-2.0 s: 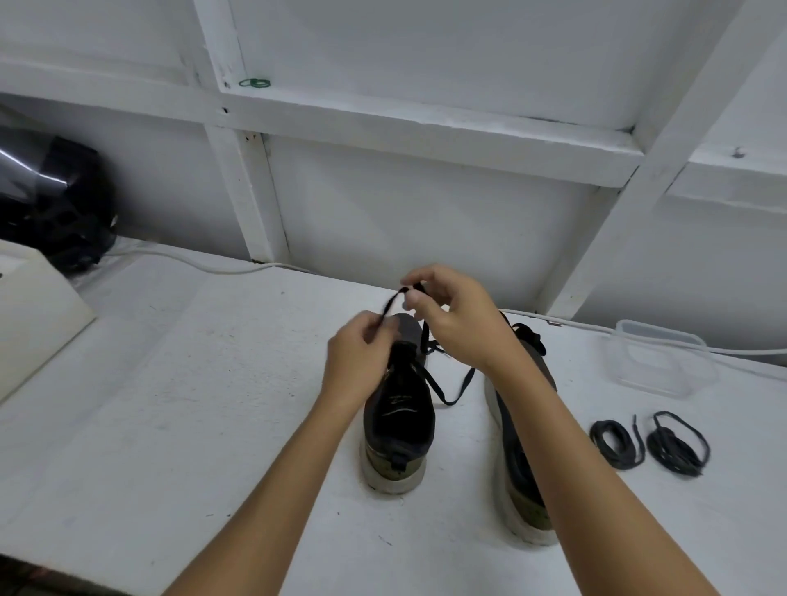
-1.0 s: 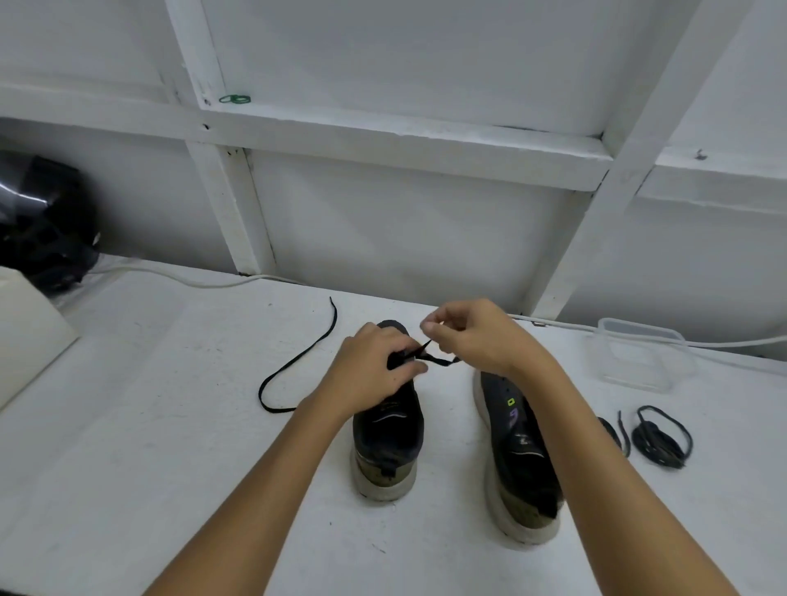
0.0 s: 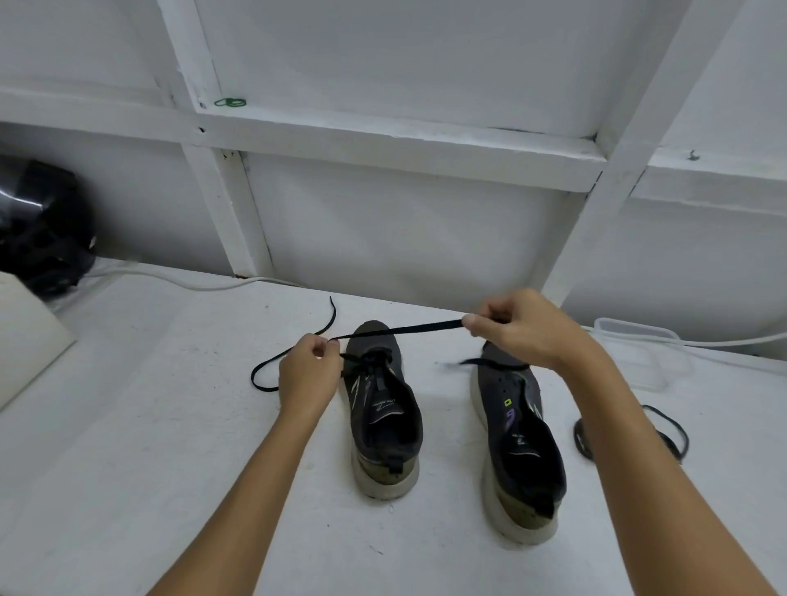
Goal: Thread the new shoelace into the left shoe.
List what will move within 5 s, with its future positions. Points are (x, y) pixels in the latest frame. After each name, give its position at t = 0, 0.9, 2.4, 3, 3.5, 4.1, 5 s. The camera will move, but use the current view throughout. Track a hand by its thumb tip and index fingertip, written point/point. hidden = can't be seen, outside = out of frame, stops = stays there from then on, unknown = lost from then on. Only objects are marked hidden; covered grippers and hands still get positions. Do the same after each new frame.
black flat shoelace: (387, 332) (361, 323) (367, 331) (369, 330) (370, 339) (349, 367) (374, 358)
left hand: (331, 341)/(334, 348) (261, 309)/(264, 310) (388, 372)/(387, 364) (388, 372)/(389, 373) (363, 355)/(370, 361) (334, 332)/(325, 349) (372, 378)/(375, 387)
right hand: (465, 319)/(479, 340) (474, 340)/(469, 357) (402, 362)/(399, 359) (402, 362)/(394, 373) (408, 388)/(388, 401) (407, 386)/(390, 382) (399, 388)/(391, 373)

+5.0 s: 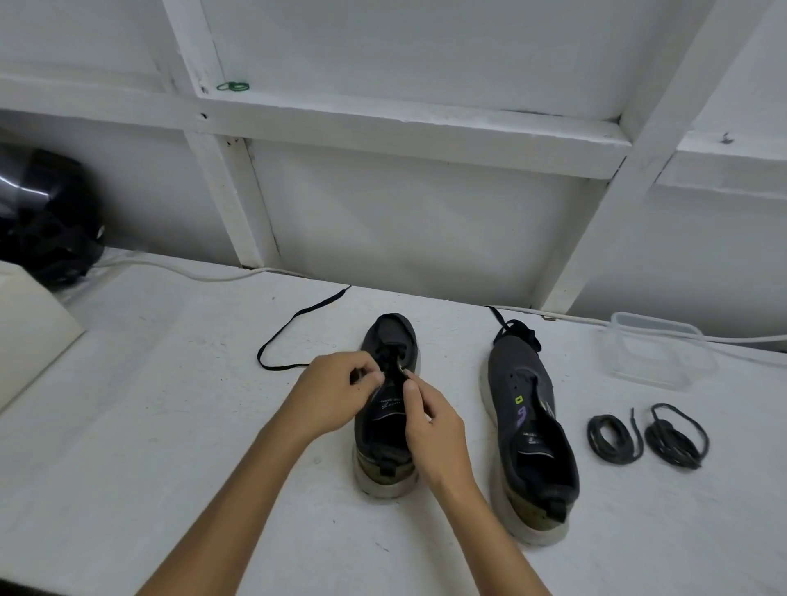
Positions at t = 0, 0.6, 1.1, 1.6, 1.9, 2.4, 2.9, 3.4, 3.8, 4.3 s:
black flat shoelace: (381, 353) (372, 359) (359, 361) (357, 342) (363, 342) (372, 323) (385, 334) (391, 340) (394, 350) (380, 343)
left hand: (379, 373)/(382, 382) (382, 386)/(371, 388) (336, 313)/(339, 335) (347, 297)/(354, 317) (336, 305)/(333, 298) (378, 348)/(371, 366) (388, 311)/(392, 315) (361, 349)/(351, 372) (333, 331)/(331, 351) (368, 324)/(366, 338)
right hand: (407, 384)/(398, 369) (417, 381)/(399, 379) (417, 383)/(404, 379) (387, 379)/(397, 344) (411, 315)/(399, 329) (425, 316)/(416, 318) (391, 340)/(385, 349) (434, 303)/(421, 316) (508, 301)/(492, 331) (379, 332)/(371, 334)

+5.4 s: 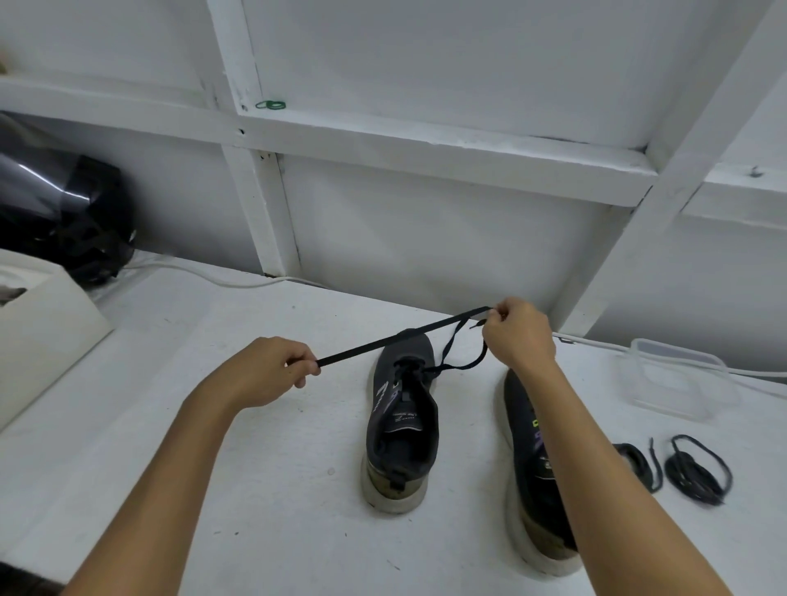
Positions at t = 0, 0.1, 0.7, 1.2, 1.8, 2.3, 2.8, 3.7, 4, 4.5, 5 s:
black flat shoelace: (412, 337) (412, 340) (404, 360) (402, 360) (412, 359) (413, 359) (415, 359) (423, 365) (417, 356) (413, 361) (414, 367)
left hand: (313, 361)/(319, 374) (311, 372)/(313, 384) (367, 372)/(371, 366) (380, 383)/(381, 377) (390, 386)/(395, 384) (380, 391)/(389, 383) (373, 392)/(384, 378) (403, 391)/(393, 372) (395, 394)/(392, 371) (390, 393)/(395, 385) (391, 392)/(388, 373)
right hand: (497, 313)/(492, 318) (499, 312)/(492, 318) (420, 380)/(413, 385) (395, 388)/(386, 389) (398, 389)/(396, 399) (403, 389)/(405, 395) (398, 390)/(402, 397) (438, 353)/(434, 367) (403, 384)/(401, 390) (421, 378)/(414, 390) (425, 378)/(432, 392)

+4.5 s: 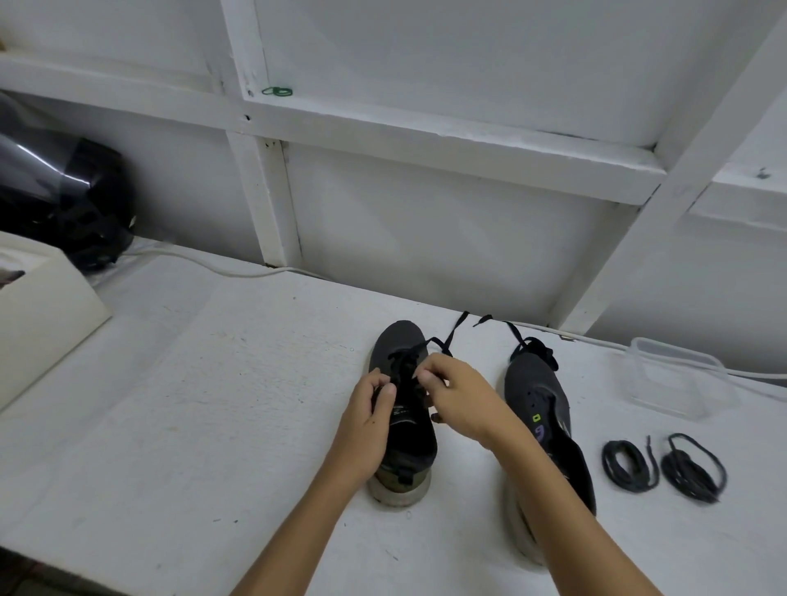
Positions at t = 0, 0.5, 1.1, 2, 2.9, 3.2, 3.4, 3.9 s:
black flat shoelace: (416, 354) (417, 359) (409, 363) (441, 343) (405, 362) (409, 361) (428, 351) (436, 353)
left hand: (392, 385)/(397, 377) (393, 384)/(390, 365) (392, 383)/(391, 369) (406, 388)/(405, 353) (292, 362)/(289, 338) (376, 358)/(388, 350) (426, 369)/(430, 340) (443, 359)/(442, 358)
right hand: (424, 371)/(416, 382) (427, 371)/(434, 385) (415, 345)/(436, 357) (458, 302)/(448, 325) (433, 372)/(425, 362) (426, 369)/(427, 370) (433, 351)/(437, 356) (450, 341)/(456, 337)

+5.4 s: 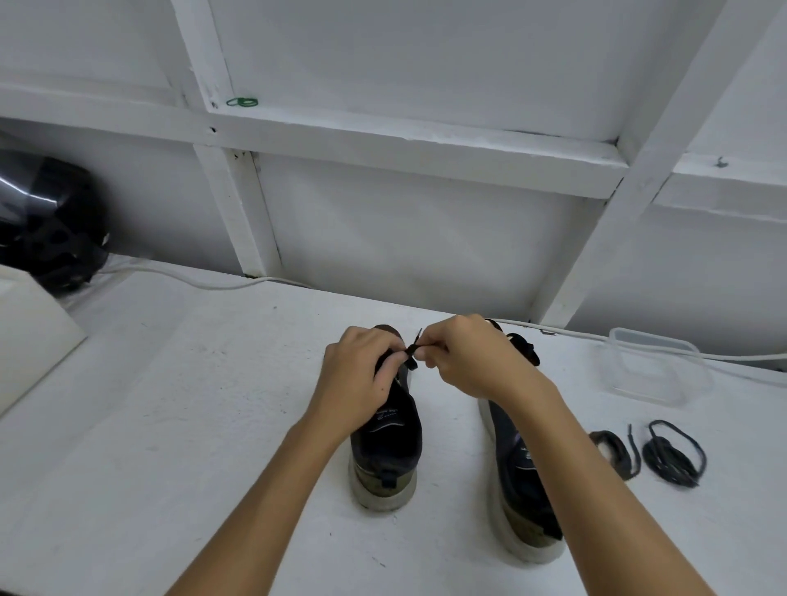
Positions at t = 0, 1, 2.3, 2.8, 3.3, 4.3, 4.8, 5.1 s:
black flat shoelace: (411, 353) (385, 353) (382, 354) (384, 355) (384, 354) (386, 357) (380, 361) (378, 372)
left hand: (400, 355)/(403, 351) (400, 386)/(398, 384) (392, 389)/(394, 392) (367, 364)/(375, 371) (387, 400)/(385, 389) (382, 376)/(376, 389) (377, 403)/(370, 413) (374, 369)/(371, 389)
right hand: (420, 347)/(425, 363) (423, 377)/(416, 370) (402, 391)/(393, 384) (421, 391)/(424, 430) (403, 401)/(392, 386) (406, 399)/(391, 407) (407, 397)/(394, 398) (408, 393)/(398, 426)

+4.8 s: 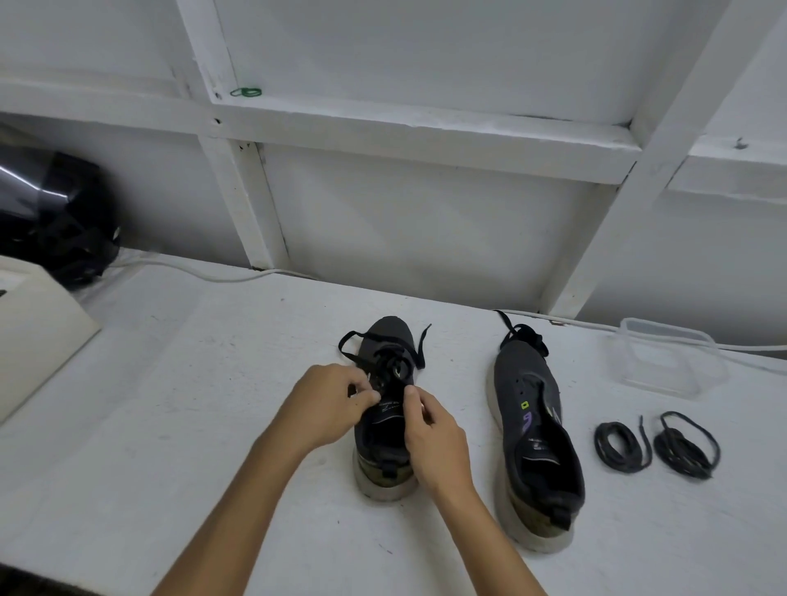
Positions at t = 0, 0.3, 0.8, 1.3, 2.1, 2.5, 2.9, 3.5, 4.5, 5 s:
black flat shoelace: (386, 351) (383, 362) (376, 349) (402, 341) (388, 330) (404, 347) (379, 356) (359, 335) (387, 335) (380, 341)
left hand: (383, 393)/(376, 403) (379, 358)/(376, 378) (371, 313)/(379, 325) (369, 351)/(362, 380) (377, 302)/(395, 316) (338, 331)/(339, 349) (298, 285)/(305, 297) (340, 310)/(343, 326) (329, 360)/(341, 368) (334, 372)/(339, 380)
right hand: (413, 387)/(401, 389) (414, 383)/(404, 416) (377, 367)/(375, 354) (459, 309)/(443, 309) (383, 328)/(379, 351) (453, 338)/(442, 352) (446, 358)/(453, 348) (366, 338)/(354, 314) (436, 321)/(428, 327) (411, 326)/(414, 324)

